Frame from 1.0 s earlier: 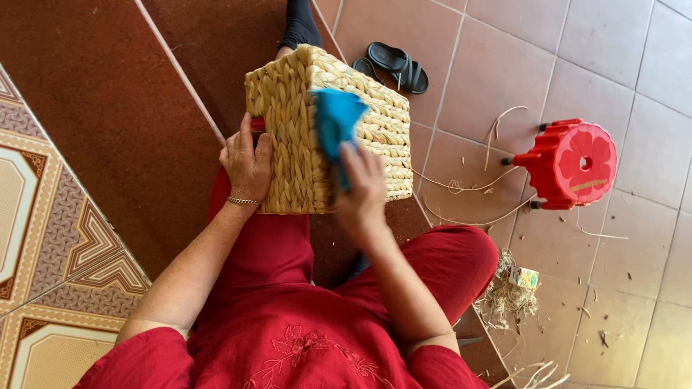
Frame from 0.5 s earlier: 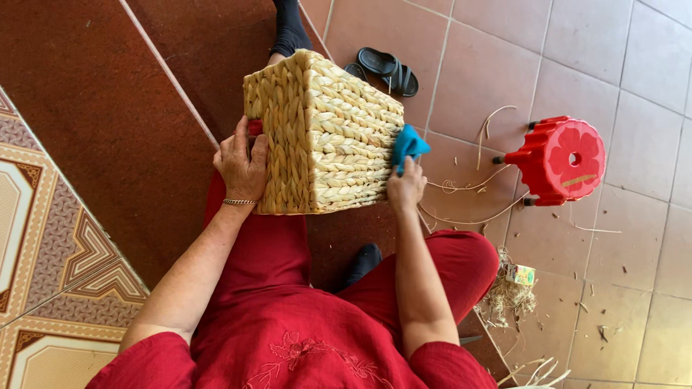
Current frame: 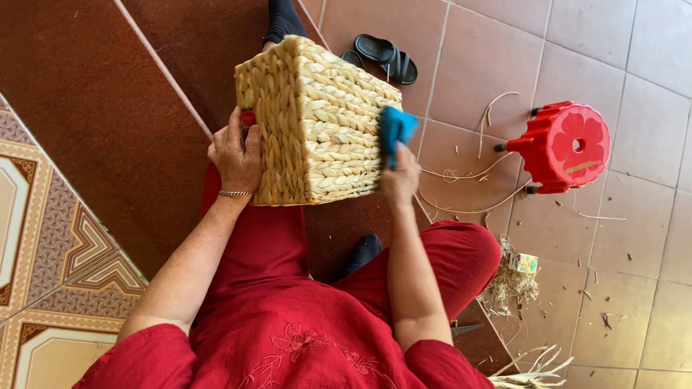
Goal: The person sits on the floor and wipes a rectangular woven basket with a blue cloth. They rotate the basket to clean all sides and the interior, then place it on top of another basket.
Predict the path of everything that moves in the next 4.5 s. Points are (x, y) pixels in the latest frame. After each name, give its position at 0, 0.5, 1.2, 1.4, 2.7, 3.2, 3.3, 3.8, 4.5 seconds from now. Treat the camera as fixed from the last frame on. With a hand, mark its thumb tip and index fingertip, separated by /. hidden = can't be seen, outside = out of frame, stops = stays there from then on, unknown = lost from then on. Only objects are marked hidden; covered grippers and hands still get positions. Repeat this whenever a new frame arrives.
rectangular woven basket: (314, 124) (320, 118) (374, 136) (376, 139) (373, 124) (365, 133) (362, 136) (369, 136) (373, 126)
blue cloth: (396, 130) (313, 107) (448, 140) (419, 158) (369, 111) (419, 25) (410, 28) (386, 111) (386, 106)
left hand: (258, 127)/(238, 106) (261, 124)/(239, 103) (342, 142)/(335, 95) (338, 150)/(341, 123) (330, 145)/(337, 163) (337, 147)/(341, 169) (332, 146)/(336, 171) (340, 157)/(346, 174) (346, 139)/(353, 161)
right hand: (386, 152)/(395, 133) (339, 153)/(335, 124) (434, 163)/(446, 147) (412, 204)/(418, 189) (386, 155)/(379, 124) (410, 75)/(425, 40) (406, 83)/(419, 45) (404, 150)/(404, 112) (403, 146)/(399, 111)

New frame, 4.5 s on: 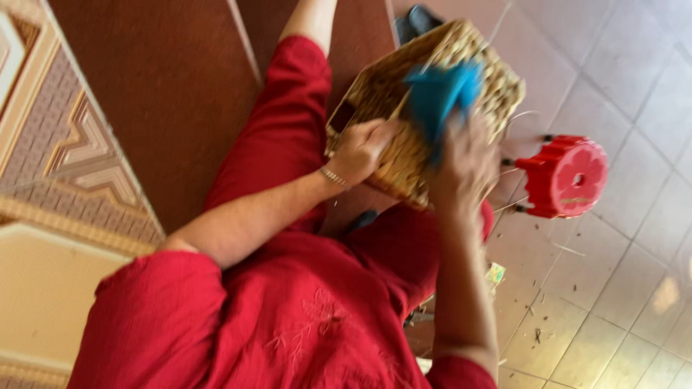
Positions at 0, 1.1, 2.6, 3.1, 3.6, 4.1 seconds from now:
rectangular woven basket: (422, 113) (423, 117) (419, 112) (410, 123) (425, 114) (402, 148)
blue cloth: (443, 97) (497, 89) (458, 85) (497, 67) (417, 174) hidden
left hand: (391, 118)/(387, 142) (428, 139)/(420, 148) (405, 150)/(401, 152) (397, 157)/(394, 161) (384, 167)/(393, 173) (363, 165)/(357, 179)
right hand: (443, 143)/(456, 107) (478, 128)/(498, 101) (447, 132)/(468, 101) (478, 107)/(504, 77) (412, 215)/(418, 187) unknown

